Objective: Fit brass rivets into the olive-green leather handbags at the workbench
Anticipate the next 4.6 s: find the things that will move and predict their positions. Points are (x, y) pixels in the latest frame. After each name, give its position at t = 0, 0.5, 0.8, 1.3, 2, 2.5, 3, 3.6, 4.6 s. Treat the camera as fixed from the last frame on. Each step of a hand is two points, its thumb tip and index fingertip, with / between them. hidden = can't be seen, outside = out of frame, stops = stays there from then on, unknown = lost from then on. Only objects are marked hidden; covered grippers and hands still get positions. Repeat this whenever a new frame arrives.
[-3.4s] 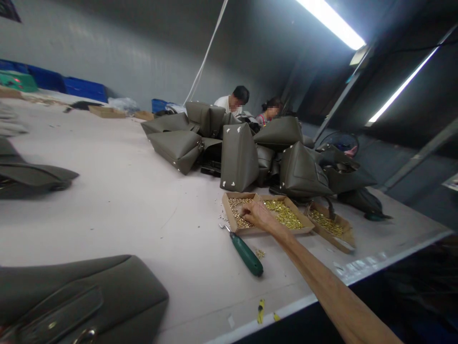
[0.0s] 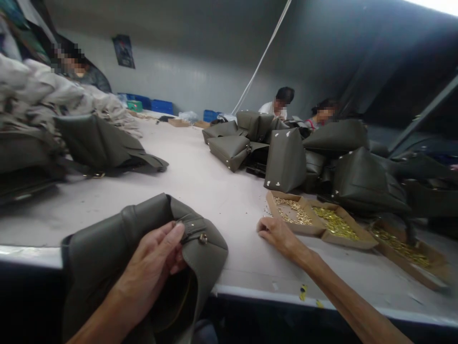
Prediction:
olive-green leather handbag: (143, 263) (142, 262) (135, 261) (128, 265) (126, 267) (131, 263) (137, 262) (138, 260) (142, 265)
small brass rivet: (258, 232) (199, 218) (186, 218) (184, 219) (181, 221) (183, 219) (185, 217) hidden hidden
left hand: (192, 227)/(184, 245) (186, 224)/(187, 242) (179, 217)/(186, 228) (176, 217)/(182, 229) (175, 218)/(180, 231) (175, 214)/(183, 227) (178, 215)/(184, 228) (177, 214)/(181, 227) (180, 216)/(186, 224)
right hand: (263, 233)/(261, 235) (202, 218)/(202, 221) (189, 218)/(189, 223) (189, 220)/(186, 225) (187, 220)/(186, 225) (180, 217)/(184, 218) (183, 216)/(187, 213) (178, 217)/(187, 220) (184, 215)/(190, 220)

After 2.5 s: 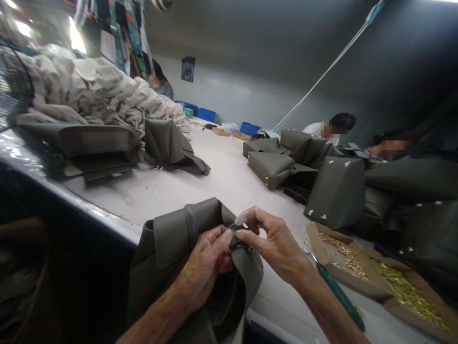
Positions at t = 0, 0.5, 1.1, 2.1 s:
olive-green leather handbag: (195, 263) (200, 264) (200, 262) (202, 268)

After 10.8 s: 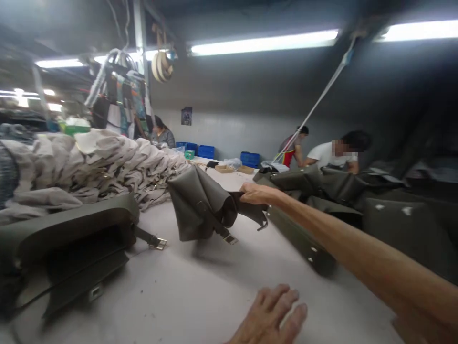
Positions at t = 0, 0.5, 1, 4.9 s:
olive-green leather handbag with buckle strap: (205, 205) hidden outside outside
right hand: (238, 201)/(244, 202) (304, 234)/(316, 250) (298, 260)/(312, 263) outside

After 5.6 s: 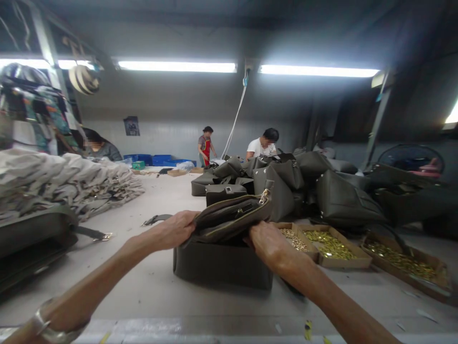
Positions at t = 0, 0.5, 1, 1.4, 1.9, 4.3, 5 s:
olive-green leather handbag with buckle strap: (223, 253) (208, 253) (212, 257) (220, 263) (222, 261) hidden hidden
olive zippered inner pouch: (229, 218) (214, 229) (214, 240) (214, 253) (214, 248) (198, 262) (198, 262)
left hand: (193, 227)/(202, 230) (182, 225)/(184, 226) (204, 231)/(202, 224) (206, 230)/(209, 232) (195, 233)/(199, 232) unknown
right hand: (250, 239)/(252, 243) (242, 252)/(244, 255) (243, 245)/(247, 249) (230, 245)/(225, 241) (230, 241)/(220, 239) (313, 280)/(311, 284) (307, 281)/(306, 285)

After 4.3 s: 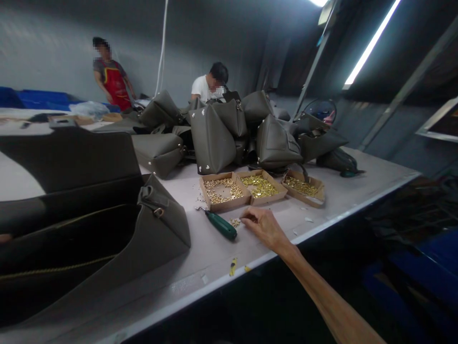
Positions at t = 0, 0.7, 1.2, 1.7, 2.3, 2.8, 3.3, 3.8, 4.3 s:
olive-green leather handbag with buckle strap: hidden hidden (70, 251) outside outside (64, 253) (89, 244) (94, 238) (101, 236)
small brass rivet: (237, 222) (237, 221) (213, 211) hidden outside outside outside outside outside
right hand: (244, 220)/(242, 223) (240, 221)/(239, 223) (216, 210)/(217, 207) unknown

